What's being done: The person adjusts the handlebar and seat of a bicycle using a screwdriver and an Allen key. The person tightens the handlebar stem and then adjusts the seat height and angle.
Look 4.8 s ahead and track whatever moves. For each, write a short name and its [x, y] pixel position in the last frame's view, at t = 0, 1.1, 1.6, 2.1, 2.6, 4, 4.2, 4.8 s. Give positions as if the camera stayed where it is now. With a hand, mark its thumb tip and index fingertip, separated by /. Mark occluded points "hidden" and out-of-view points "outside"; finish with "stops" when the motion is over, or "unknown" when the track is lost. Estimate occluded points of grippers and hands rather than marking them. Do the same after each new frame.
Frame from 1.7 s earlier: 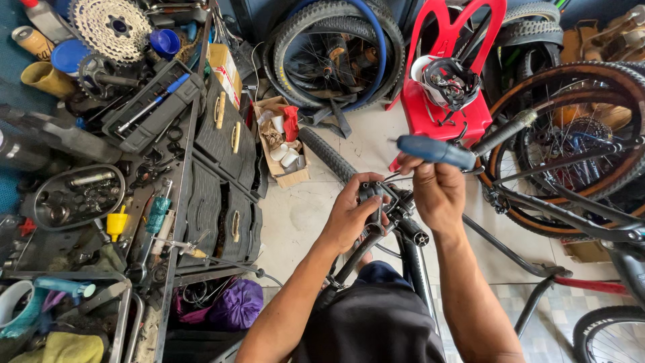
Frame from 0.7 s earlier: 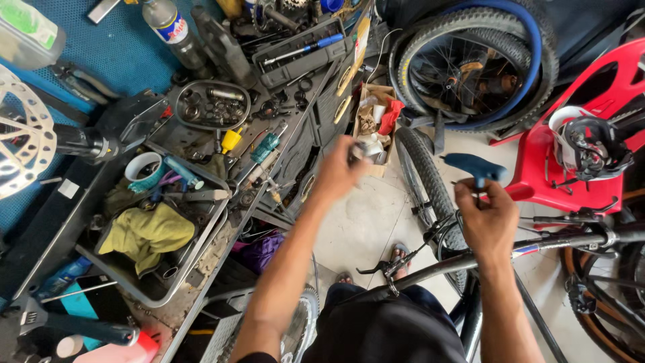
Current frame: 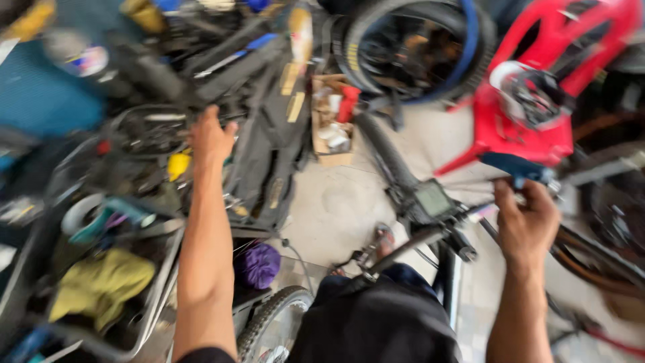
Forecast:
blue T-handle Allen key: [515, 169] [456, 228] [459, 225] [523, 228] [515, 220] [509, 221] [505, 215] [504, 210]
black bicycle with handlebar display: [446, 228] [418, 215] [421, 215] [422, 214] [421, 213] [418, 207] stops
left hand: [235, 124]/[215, 105] [445, 251]/[460, 231] [451, 251]/[459, 235] [452, 250]/[455, 236] [452, 251]/[454, 233] [463, 235]/[454, 230] stops
right hand: [500, 183]/[504, 186] [453, 244]/[450, 241] [455, 246]/[451, 239] [502, 232]/[494, 226] [491, 226]/[482, 221] [481, 226]/[479, 218] [480, 225]/[476, 220] [484, 221]/[478, 217]

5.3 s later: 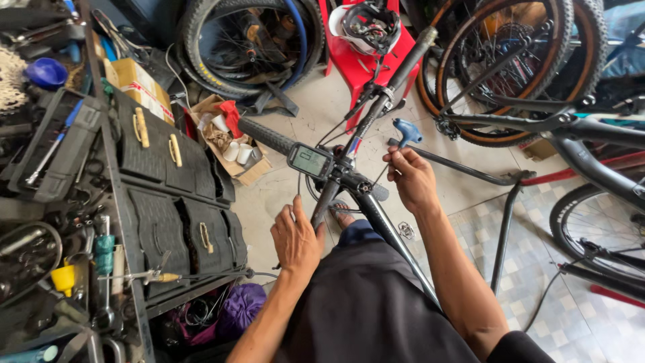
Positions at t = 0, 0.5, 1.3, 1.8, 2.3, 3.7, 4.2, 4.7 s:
blue T-handle Allen key: [406, 133] [491, 87] [430, 113] [426, 116] [420, 115] [418, 120] stops
black bicycle with handlebar display: [344, 175] [364, 175] [393, 171] [390, 175] [389, 173] stops
left hand: [323, 226]/[303, 199] [322, 216]/[328, 190] [343, 185]/[333, 156] [340, 187]/[331, 169] [339, 186]/[331, 170] [337, 185]/[330, 168] [348, 183]/[332, 163] [344, 181]/[334, 168]
right hand: [396, 155]/[392, 155] [465, 109]/[463, 105] [422, 121]/[433, 120] [422, 122]/[433, 119] [429, 128]/[433, 121] [428, 129]/[432, 123] [415, 127]/[426, 125] [416, 130]/[426, 127]

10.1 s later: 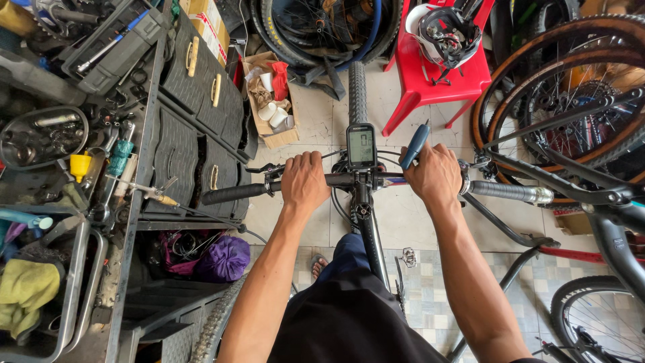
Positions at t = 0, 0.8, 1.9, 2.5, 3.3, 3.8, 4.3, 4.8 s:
blue T-handle Allen key: [414, 146] [415, 147] [417, 146] [417, 146] [417, 145] [455, 115] [457, 138] [442, 227]
left hand: [320, 178]/[315, 163] [321, 179]/[316, 163] [320, 178]/[317, 162] [321, 177]/[318, 163] [322, 177]/[317, 162] [323, 180]/[318, 161] [325, 180]/[320, 156] [367, 210]/[380, 175]
right hand: [406, 151]/[419, 154] [406, 152]/[419, 155] [406, 151]/[419, 155] [408, 151]/[421, 155] [408, 152]/[421, 153] [438, 107]/[446, 122] [431, 134]/[433, 141] [460, 203]/[418, 222]

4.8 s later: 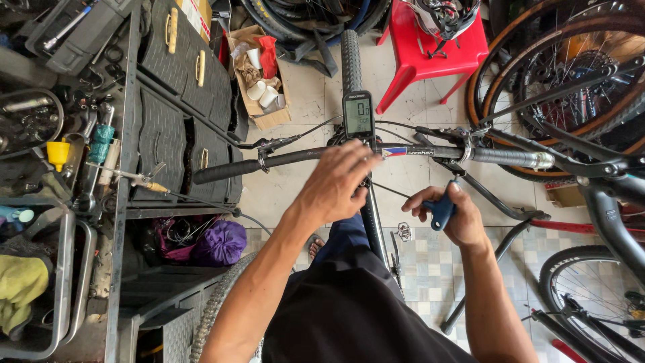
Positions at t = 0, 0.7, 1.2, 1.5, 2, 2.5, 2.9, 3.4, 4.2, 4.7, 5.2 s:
blue T-handle Allen key: [436, 208] [436, 205] [428, 199] [429, 200] [430, 198] [427, 197] [427, 198] [425, 202] [431, 201] [395, 162] [282, 172]
left hand: [362, 192]/[374, 156] [380, 201]/[378, 191] [396, 200]/[393, 197] [395, 200]/[392, 198] [394, 198]/[392, 195] [384, 193]/[386, 197] [382, 193]/[385, 198] [387, 195]/[386, 198] [389, 194]/[391, 197] [379, 185]/[379, 178] [326, 169]/[323, 172]
right hand: [455, 183]/[413, 203] [449, 177]/[427, 198] [442, 174]/[423, 178] [446, 198]/[442, 176] [426, 208]/[428, 186] [435, 205]/[441, 188] [437, 220]/[429, 206] [432, 224]/[432, 208] [435, 177]/[438, 187] [396, 175]/[385, 151] [286, 175]/[270, 165]

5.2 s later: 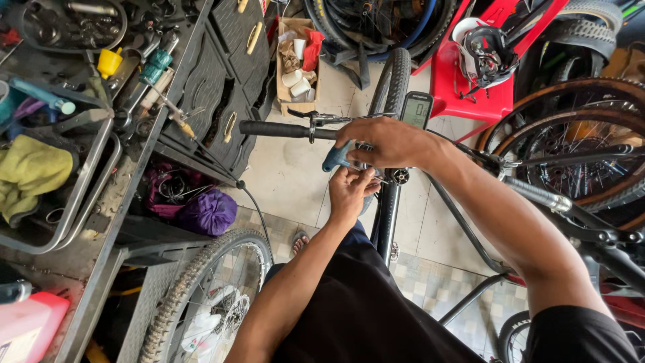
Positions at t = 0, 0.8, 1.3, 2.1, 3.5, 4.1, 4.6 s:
blue T-handle Allen key: [338, 158] [342, 158] [337, 172] [341, 182] [339, 186] [343, 181] [342, 181]
left hand: [370, 171]/[366, 173] [373, 172]/[371, 174] [318, 160]/[340, 177] [342, 194]/[344, 173] [341, 184]/[341, 178] [345, 186]/[342, 170] [342, 189]/[345, 171]
right hand: [352, 159]/[340, 146] [336, 167]/[330, 157] [334, 182]/[334, 166] [374, 184]/[360, 185] [370, 187]/[358, 189] [376, 184]/[365, 183] [377, 186]/[366, 183]

